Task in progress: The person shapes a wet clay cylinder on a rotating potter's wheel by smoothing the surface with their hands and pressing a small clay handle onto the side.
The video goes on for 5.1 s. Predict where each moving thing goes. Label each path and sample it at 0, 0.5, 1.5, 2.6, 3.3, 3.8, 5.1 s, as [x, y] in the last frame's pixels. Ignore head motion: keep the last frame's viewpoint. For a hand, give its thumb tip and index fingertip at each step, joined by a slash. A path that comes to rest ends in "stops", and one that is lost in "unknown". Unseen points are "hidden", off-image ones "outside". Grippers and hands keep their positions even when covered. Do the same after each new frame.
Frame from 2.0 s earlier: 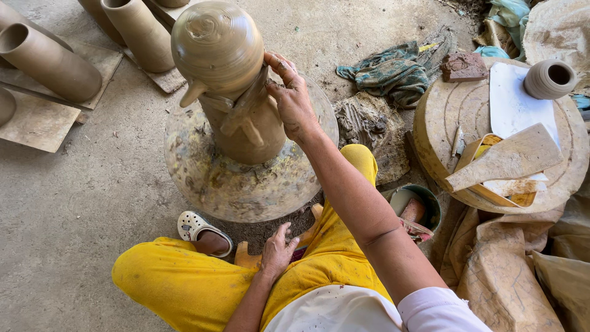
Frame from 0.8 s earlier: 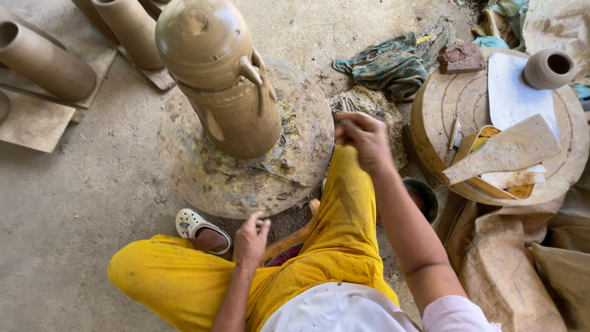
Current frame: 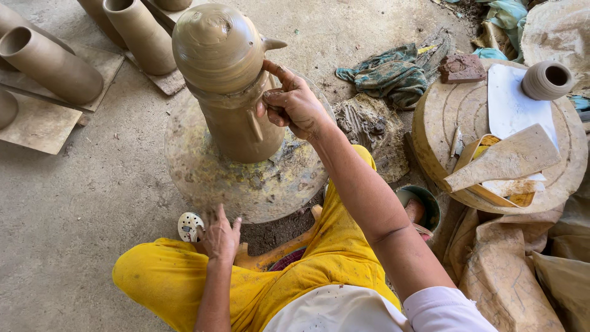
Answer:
tall domed wet clay figure: [230, 88] [231, 85] [230, 87] [235, 89] [235, 86] [233, 88] [218, 95]
left hand: [242, 218]/[221, 203] [288, 223]/[275, 214] [298, 228]/[288, 214] [290, 227]/[268, 205] [300, 233]/[292, 214] [288, 233]/[280, 217] [285, 239]/[272, 214]
right hand: [266, 97]/[258, 62] [265, 98]/[261, 60] [263, 99]/[264, 58] [256, 105]/[270, 62] [247, 116]/[268, 72] [320, 150]/[319, 149] [410, 217]/[414, 213]

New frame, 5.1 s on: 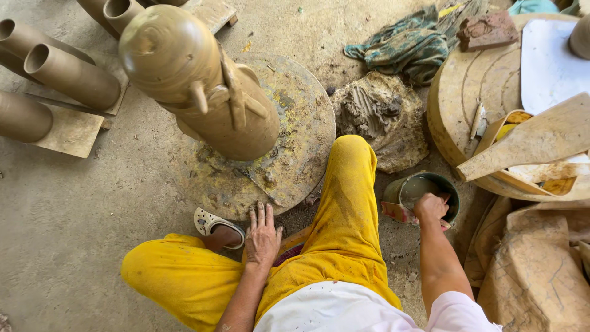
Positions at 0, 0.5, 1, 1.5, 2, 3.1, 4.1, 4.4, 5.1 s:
tall domed wet clay figure: [203, 89] [214, 85] [218, 84] [192, 87] [192, 87] [199, 89] stops
left hand: [282, 229]/[267, 204] [282, 227]/[275, 211] [260, 223]/[237, 206] [272, 227]/[250, 208] [283, 231]/[266, 210] [277, 225]/[266, 211] [276, 224]/[264, 210] [288, 226]/[277, 211] [289, 225]/[263, 202]
right hand: [420, 202]/[426, 197] [420, 185]/[423, 183] [244, 122]/[246, 85] [211, 124]/[226, 77] [194, 148]/[201, 102] [234, 102]/[239, 64] [239, 103]/[232, 77] stops

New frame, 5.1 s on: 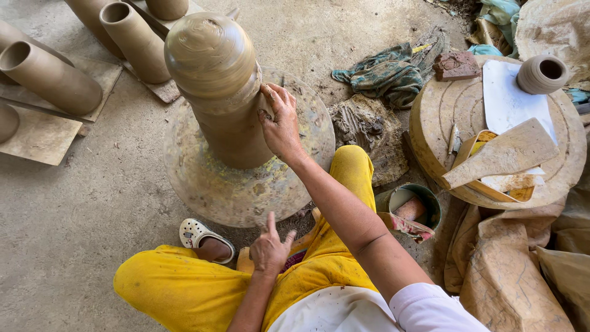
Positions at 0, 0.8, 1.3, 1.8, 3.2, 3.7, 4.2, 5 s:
tall domed wet clay figure: [225, 93] [226, 94] [226, 94] [227, 93] [202, 91] [214, 96] [223, 100] [229, 90]
left hand: [294, 232]/[268, 211] [302, 241]/[290, 217] [302, 241]/[290, 218] [301, 241]/[290, 218] [293, 242]/[283, 224] [260, 229]/[249, 218] [266, 239]/[231, 219] [241, 210]/[207, 205]
right hand: [261, 114]/[261, 85] [260, 117]/[261, 86] [257, 119]/[259, 85] [255, 119]/[260, 85] [395, 204]/[394, 201] [405, 207]/[405, 203] [406, 182]/[403, 175] [264, 116]/[263, 75]

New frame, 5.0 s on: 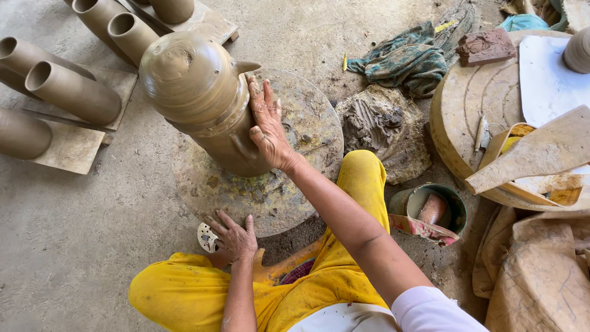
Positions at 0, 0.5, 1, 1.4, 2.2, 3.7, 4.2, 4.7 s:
left hand: [250, 215]/[217, 211] [246, 215]/[213, 208] [244, 215]/[211, 208] [243, 214]/[211, 207] [244, 213]/[211, 206] [257, 217]/[220, 212] [276, 223]/[237, 213] [241, 223]/[206, 206]
right hand: [250, 132]/[251, 83] [243, 144]/[250, 94] [249, 136]/[248, 91] [253, 118]/[249, 75] [244, 107]/[247, 67] [234, 115]/[247, 74] [228, 120]/[244, 77] [239, 108]/[244, 71]

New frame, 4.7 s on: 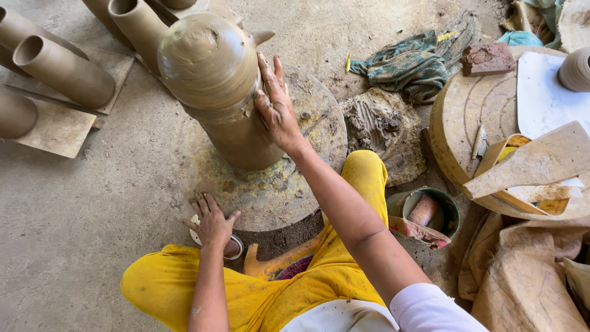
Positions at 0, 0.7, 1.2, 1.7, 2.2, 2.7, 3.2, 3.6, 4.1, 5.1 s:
left hand: [240, 212]/[205, 193] [257, 209]/[218, 199] [246, 210]/[214, 199] [251, 211]/[210, 200] [256, 210]/[213, 202] [259, 211]/[215, 203] [261, 211]/[216, 204] [259, 210]/[215, 203] [253, 209]/[211, 197] [223, 203]/[193, 191]
right hand: [254, 91]/[260, 54] [253, 105]/[256, 66] [255, 120]/[271, 77] [241, 132]/[259, 86] [228, 153]/[239, 110] [241, 134]/[261, 82] [216, 169]/[214, 135] [293, 97]/[293, 100] [241, 112]/[257, 90] [297, 90]/[319, 79]

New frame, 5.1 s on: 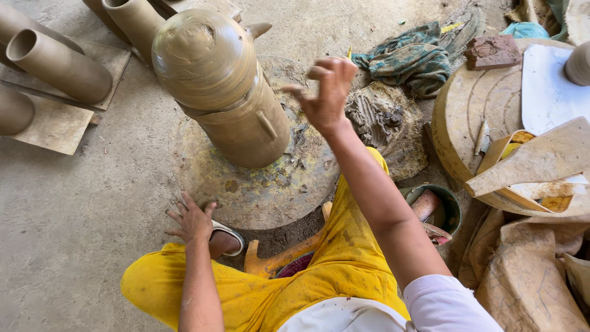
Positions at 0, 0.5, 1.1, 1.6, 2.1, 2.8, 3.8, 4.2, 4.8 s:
round potter's wheel: [256, 144] [250, 142] [243, 139] [243, 139] [243, 139] [243, 139] [241, 144] stops
tall domed wet clay figure: [221, 91] [214, 89] [236, 123] [236, 123] [236, 123] [236, 123] [206, 89] stops
left hand: [214, 203]/[182, 192] [200, 198]/[177, 181] [192, 204]/[168, 185] [190, 200]/[162, 182] [197, 200]/[170, 182] [196, 200]/[174, 191] [205, 203]/[175, 187] stops
right hand: [286, 88]/[309, 76] [405, 192]/[404, 192] [413, 213]/[413, 204] [414, 228]/[433, 218] [429, 242]/[428, 234] [430, 172]/[428, 168] [232, 98]/[241, 57] [236, 98]/[241, 54] [227, 98]/[238, 53]

